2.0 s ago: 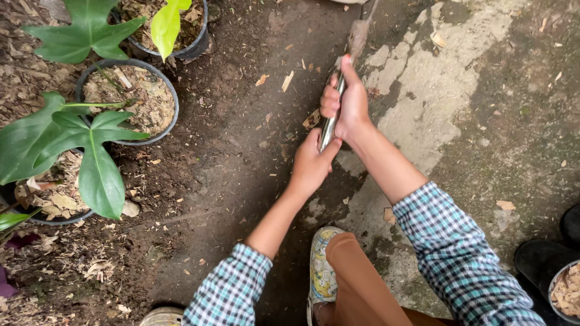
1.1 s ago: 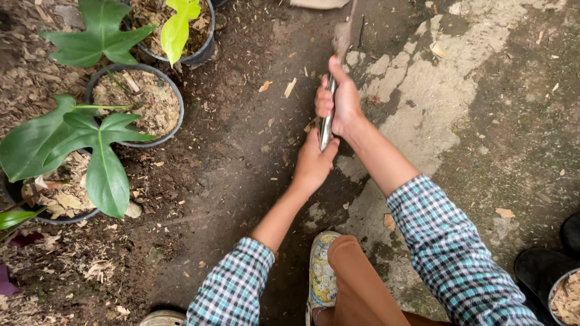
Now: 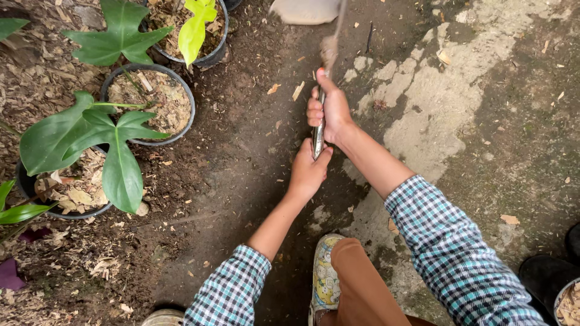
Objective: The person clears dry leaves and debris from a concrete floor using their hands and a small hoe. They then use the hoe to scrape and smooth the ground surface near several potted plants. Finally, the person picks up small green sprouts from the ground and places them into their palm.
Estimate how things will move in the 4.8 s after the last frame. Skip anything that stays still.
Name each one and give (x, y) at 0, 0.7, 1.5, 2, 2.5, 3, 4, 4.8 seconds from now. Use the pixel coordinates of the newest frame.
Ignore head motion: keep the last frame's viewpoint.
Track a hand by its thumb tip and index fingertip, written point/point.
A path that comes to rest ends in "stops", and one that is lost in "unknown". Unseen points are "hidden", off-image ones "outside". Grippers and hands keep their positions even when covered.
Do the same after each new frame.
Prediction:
small metal hoe: (329, 51) (331, 67) (309, 37) (314, 47) (327, 38) (340, 53) (318, 38) (320, 55)
left hand: (330, 150)/(323, 152) (334, 166)/(328, 167) (329, 138)/(323, 138) (334, 147)/(327, 147) (335, 144)/(329, 145) (340, 155)/(334, 157) (329, 139)/(323, 142) (326, 153)/(319, 157)
right hand: (322, 70)/(318, 95) (324, 90)/(321, 113) (305, 57)/(308, 83) (311, 68)/(313, 93) (320, 61)/(318, 88) (327, 75)/(326, 99) (309, 61)/(311, 86) (310, 79)/(312, 99)

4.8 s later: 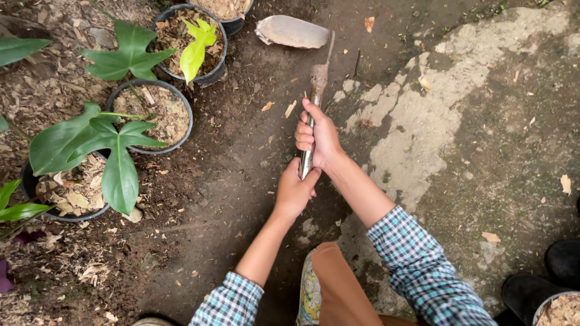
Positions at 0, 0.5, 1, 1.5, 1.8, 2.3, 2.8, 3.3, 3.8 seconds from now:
small metal hoe: (318, 79) (329, 70) (322, 49) (252, 74) (210, 74) (192, 110) (283, 117) (352, 183) (338, 184)
left hand: (318, 170)/(311, 174) (302, 160)/(290, 158) (290, 157)/(276, 153) (248, 183)/(242, 183) (226, 195)/(221, 194) (235, 221)/(234, 209) (277, 215)/(266, 215) (332, 270)/(324, 262) (340, 277)/(330, 274)
right hand: (307, 100)/(308, 119) (304, 90)/(306, 103) (295, 71)/(298, 86) (233, 104)/(238, 117) (203, 110)/(206, 125) (194, 137)/(206, 148) (264, 147)/(271, 150) (334, 203)/(334, 209) (335, 196)/(325, 218)

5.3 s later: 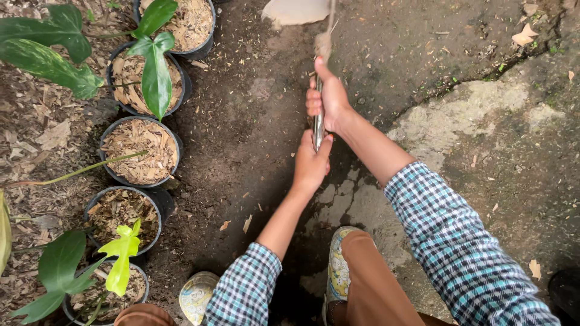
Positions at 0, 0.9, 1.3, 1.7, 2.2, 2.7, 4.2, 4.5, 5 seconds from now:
small metal hoe: (323, 46) (309, 41) (309, 46) (307, 56) (326, 51) (323, 53) (325, 59) (316, 66) (319, 62)
left hand: (331, 137)/(325, 143) (330, 133)/(325, 137) (334, 138)/(328, 142) (341, 145)/(334, 151) (346, 144)/(340, 149) (348, 145)/(343, 148) (348, 156)/(344, 152) stops
right hand: (320, 57)/(315, 84) (308, 56)/(307, 84) (309, 62)/(309, 89) (312, 70)/(311, 97) (327, 67)/(323, 93) (321, 70)/(320, 96) (328, 75)/(325, 101) (319, 80)/(320, 106) (321, 77)/(320, 103)

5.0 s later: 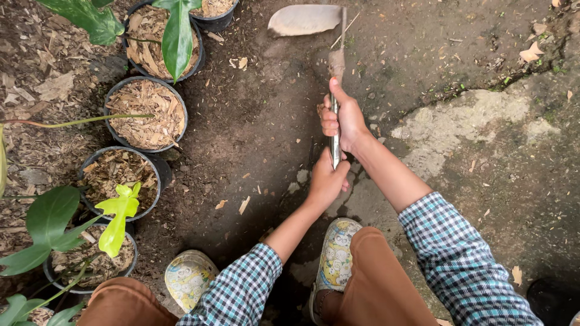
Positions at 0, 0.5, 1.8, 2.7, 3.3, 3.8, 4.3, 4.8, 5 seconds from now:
small metal hoe: (336, 63) (330, 36) (338, 56) (419, 76) (427, 75) (425, 74) (440, 82) (439, 84) (437, 80)
left hand: (346, 164)/(342, 159) (337, 145)/(333, 141) (346, 164)/(342, 161) (369, 181)/(360, 184) (366, 181)/(357, 185) (369, 185)/(362, 187) (362, 185)/(355, 187) (357, 186)/(351, 188) (358, 182)/(353, 183)
right hand: (336, 79)/(330, 105) (324, 54)/(321, 83) (333, 83)/(328, 108) (383, 110)/(370, 128) (382, 111)/(369, 128) (377, 113)/(367, 131) (384, 116)/(371, 133) (373, 113)/(362, 131) (370, 111)/(359, 129)

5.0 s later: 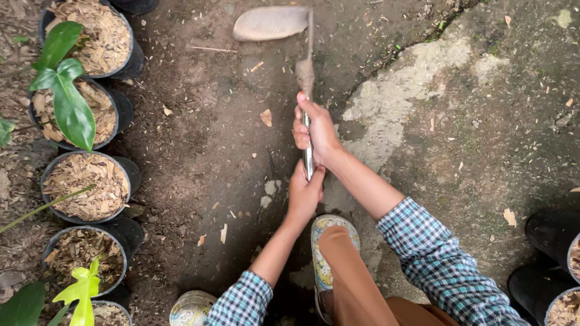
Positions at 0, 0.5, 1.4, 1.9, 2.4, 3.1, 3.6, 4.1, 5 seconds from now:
small metal hoe: (304, 75) (308, 80) (308, 104) (286, 112) stops
small green sprouts: hidden hidden hidden hidden hidden hidden hidden (334, 112) (313, 118)
left hand: (322, 167)/(318, 169) (314, 165)/(295, 151) (292, 129)/(288, 121) (323, 117)/(329, 104) (335, 132)/(346, 122) (308, 113)/(316, 103) (305, 121)/(314, 111) (313, 110)/(325, 113) (308, 116)/(314, 116)
right hand: (304, 94)/(302, 114) (302, 97)/(299, 115) (292, 124)/(299, 125) (295, 150)/(305, 146) (343, 138)/(345, 139) (349, 99)/(353, 90) (349, 94)/(353, 92) (342, 108)/(343, 107) (341, 118)/(346, 113)

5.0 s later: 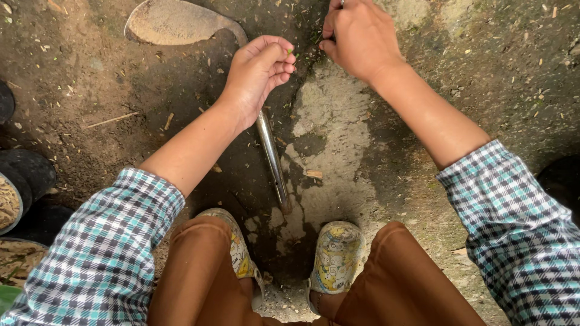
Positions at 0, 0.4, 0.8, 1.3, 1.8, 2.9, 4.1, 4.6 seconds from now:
small green sprouts: (289, 53) (286, 65) (271, 71) (279, 79) (263, 75) (269, 76) (279, 76) (278, 70)
left hand: (283, 51)/(289, 50) (279, 62)/(285, 61) (272, 49)/(284, 62) (270, 52)/(292, 63) (256, 50)/(276, 59) (264, 49)/(285, 59) (273, 42)/(298, 54) (273, 39)/(297, 49)
right hand: (328, 46)/(332, 38) (341, 33)/(339, 26) (295, 49)/(299, 50) (282, 66)/(284, 64) (308, 61)/(311, 53) (308, 65)/(313, 58) outside unknown

